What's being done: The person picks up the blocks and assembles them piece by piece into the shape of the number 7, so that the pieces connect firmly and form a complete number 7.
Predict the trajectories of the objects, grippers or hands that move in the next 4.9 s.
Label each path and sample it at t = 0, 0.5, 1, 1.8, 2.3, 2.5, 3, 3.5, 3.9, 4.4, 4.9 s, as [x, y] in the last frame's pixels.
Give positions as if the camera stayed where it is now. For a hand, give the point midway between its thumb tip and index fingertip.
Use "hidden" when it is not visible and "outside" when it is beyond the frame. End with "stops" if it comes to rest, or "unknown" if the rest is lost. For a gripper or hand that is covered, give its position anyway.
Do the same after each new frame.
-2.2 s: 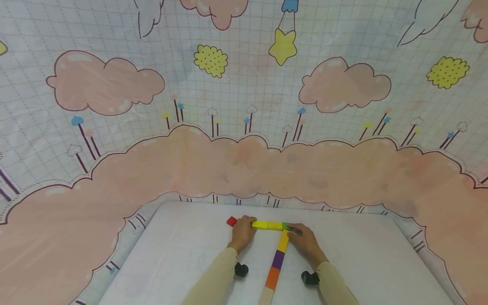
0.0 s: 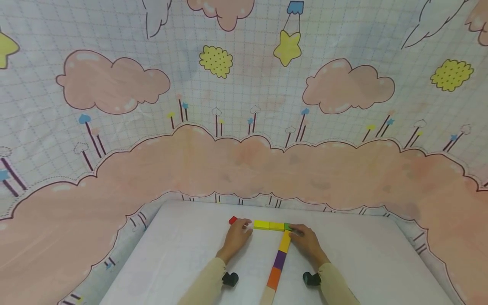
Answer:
left hand: [247, 226] [239, 224] [231, 221] [225, 219] [227, 220] [228, 220] [229, 221] [228, 223] [227, 224] [229, 223] [235, 223]

